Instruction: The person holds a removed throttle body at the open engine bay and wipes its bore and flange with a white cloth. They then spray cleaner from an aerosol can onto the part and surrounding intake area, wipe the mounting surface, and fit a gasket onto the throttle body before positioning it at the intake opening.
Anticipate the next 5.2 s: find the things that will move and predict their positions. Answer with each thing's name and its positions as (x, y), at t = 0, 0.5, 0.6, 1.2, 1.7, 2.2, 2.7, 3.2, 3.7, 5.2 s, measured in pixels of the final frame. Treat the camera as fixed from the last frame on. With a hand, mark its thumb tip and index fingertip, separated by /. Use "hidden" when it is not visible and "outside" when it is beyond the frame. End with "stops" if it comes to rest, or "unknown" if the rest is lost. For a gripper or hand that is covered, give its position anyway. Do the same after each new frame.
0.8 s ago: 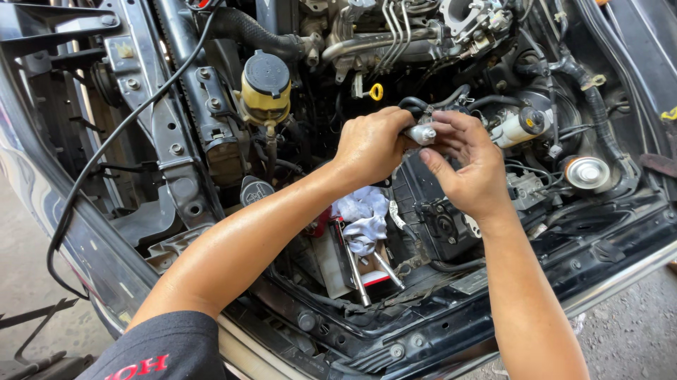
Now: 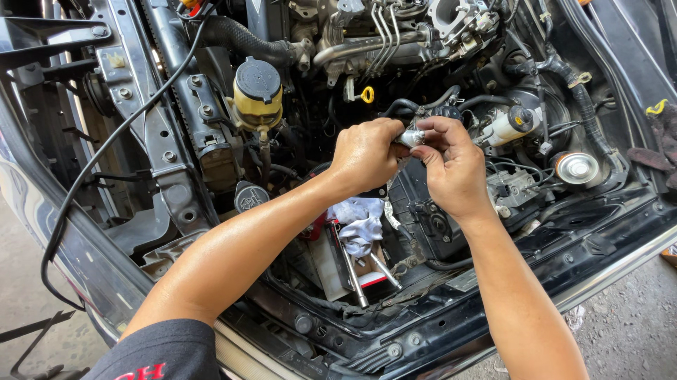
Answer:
black throttle body gasket: hidden hidden hidden (367, 193) (365, 181) (363, 169) (360, 155) (364, 171) (371, 157) (390, 180)
left hand: (405, 150)/(398, 141) (406, 152)/(397, 142) (407, 152)/(397, 144) (399, 156)/(393, 146) (366, 220)/(355, 218) (375, 221)/(351, 214) (348, 142)/(344, 137) (348, 167)/(347, 157) (352, 172)/(354, 162) (359, 181)/(357, 171)
right hand: (418, 146)/(421, 124) (416, 147)/(418, 124) (416, 147)/(418, 125) (409, 148)/(411, 130) (422, 171)/(439, 145) (439, 150)/(451, 134) (435, 137)/(436, 134) (414, 150)/(415, 149) (397, 169)/(403, 158) (400, 164)/(404, 157)

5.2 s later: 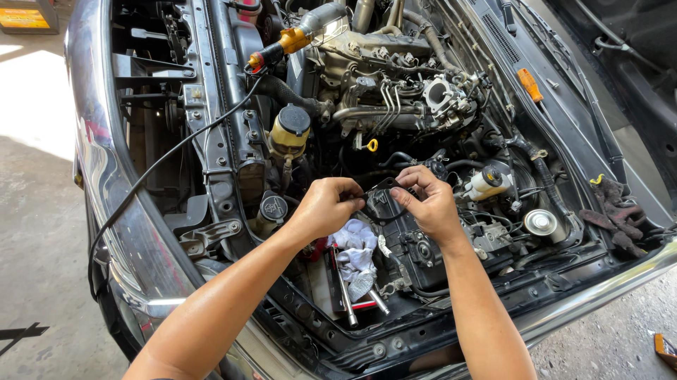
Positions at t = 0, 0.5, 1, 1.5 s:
black throttle body gasket: (385, 201) (381, 209) (382, 208) (374, 182)
left hand: (361, 201)/(360, 195) (357, 204)/(360, 198) (354, 201)/(361, 192) (348, 184)/(349, 183)

